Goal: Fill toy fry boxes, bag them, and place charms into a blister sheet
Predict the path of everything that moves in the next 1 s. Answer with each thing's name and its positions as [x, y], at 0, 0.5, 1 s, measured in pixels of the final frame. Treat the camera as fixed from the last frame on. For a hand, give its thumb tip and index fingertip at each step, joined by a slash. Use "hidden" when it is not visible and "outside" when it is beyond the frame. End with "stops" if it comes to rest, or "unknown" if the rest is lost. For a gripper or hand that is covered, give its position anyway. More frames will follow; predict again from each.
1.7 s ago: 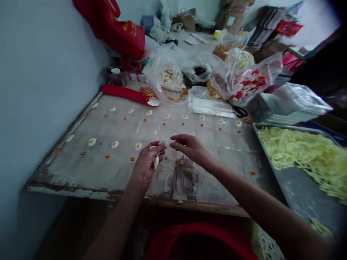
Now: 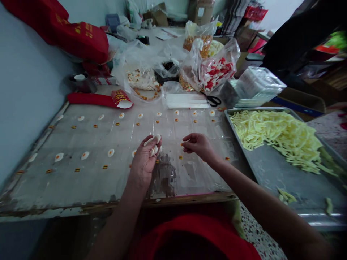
handful of fried egg charms: [155, 147] [179, 148] [188, 145]
fried egg charm: hidden [186, 136] [204, 146]
left hand: [157, 138]/[152, 135] [185, 136]/[182, 136] [195, 139]/[190, 136]
right hand: [181, 143]/[184, 141] [189, 135]/[187, 136] [209, 154]/[204, 153]

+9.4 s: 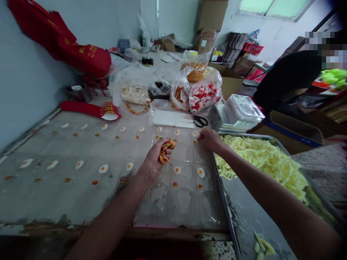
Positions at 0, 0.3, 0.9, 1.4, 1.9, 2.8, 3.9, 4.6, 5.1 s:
handful of colorful pizza charms: [166, 150] [165, 148] [157, 140] [157, 141] [159, 151] [133, 149] [118, 153] [92, 149] [88, 148]
colorful pizza charm: hidden hidden hidden hidden [167, 142] [165, 135] hidden [161, 137] [161, 137]
left hand: [169, 140]/[170, 143] [166, 139]/[167, 141] [156, 132]/[159, 133] [154, 134]/[155, 135] [163, 144]/[164, 146] [139, 145]/[138, 143] [124, 148]/[126, 147] [100, 145]/[102, 141] [95, 143]/[98, 138]
right hand: [201, 140]/[200, 140] [181, 152]/[181, 149] [185, 140]/[183, 142] [157, 152]/[158, 150] [167, 143]/[168, 142] [164, 133]/[166, 133] [135, 140]/[134, 140] [123, 136]/[128, 134] [98, 142]/[102, 141]

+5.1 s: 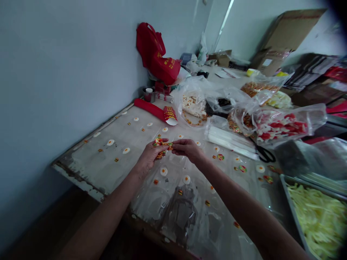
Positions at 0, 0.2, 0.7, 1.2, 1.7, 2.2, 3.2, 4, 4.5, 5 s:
handful of colorful pizza charms: [161, 147] [158, 149] [143, 143] [142, 140] [132, 143] [126, 143] [127, 145] [115, 125] [116, 134] [104, 138]
left hand: [171, 146]/[168, 140] [167, 146]/[166, 142] [152, 142]/[149, 137] [151, 143]/[150, 134] [138, 136]/[138, 139] [133, 136]/[133, 138] [137, 143]/[134, 147] [123, 125]/[121, 127] [124, 131]/[126, 131] [112, 133]/[114, 137]
right hand: [171, 146]/[171, 144] [170, 145]/[170, 144] [170, 136]/[167, 136] [149, 139]/[152, 143] [139, 132]/[143, 133] [147, 133]/[143, 133] [139, 141]/[141, 141] [137, 125]/[136, 124] [117, 124]/[118, 125] [124, 116]/[124, 116]

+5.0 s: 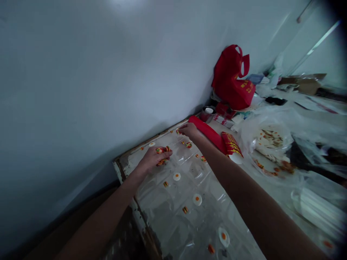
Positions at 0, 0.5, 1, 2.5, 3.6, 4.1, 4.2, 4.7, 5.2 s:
handful of colorful pizza charms: [163, 154] [156, 157] [145, 174] [144, 188] [124, 191] [119, 187] [119, 187] [132, 192] [126, 199]
colorful pizza charm: hidden hidden hidden [160, 182] [156, 149] [147, 152] stops
colorful pizza charm: hidden hidden hidden hidden hidden hidden hidden [141, 185] [157, 171]
left hand: [173, 153]/[170, 156] [167, 155]/[165, 158] [156, 170]/[156, 174] [157, 184]/[158, 181] [122, 181]/[130, 177] [121, 183]/[123, 171] [121, 184]/[124, 171] [141, 190]/[141, 178] [137, 197]/[136, 185]
right hand: [179, 132]/[179, 132] [163, 144]/[166, 147] [154, 165]/[155, 166] [157, 185]/[160, 185] [152, 148]/[155, 145] [146, 151]/[147, 152] [144, 151]/[146, 154] [139, 187]/[144, 184] [156, 169]/[159, 168]

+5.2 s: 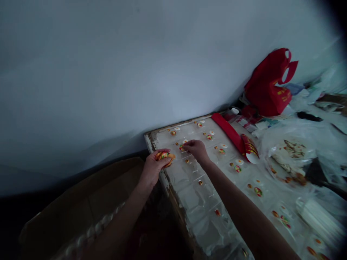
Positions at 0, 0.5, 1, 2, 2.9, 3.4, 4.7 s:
handful of colorful pizza charms: [164, 158] [174, 154] [178, 164] [202, 178] [222, 208] [242, 228] outside
left hand: [174, 158]/[170, 151] [183, 157]/[178, 149] [181, 159]/[184, 154] [210, 176]/[210, 168] [236, 214]/[228, 196] [267, 246]/[246, 221] outside
right hand: [183, 146]/[185, 146] [183, 155]/[183, 155] [197, 172]/[192, 170] [212, 183]/[213, 183] [240, 222]/[240, 222] [264, 245]/[254, 239] outside

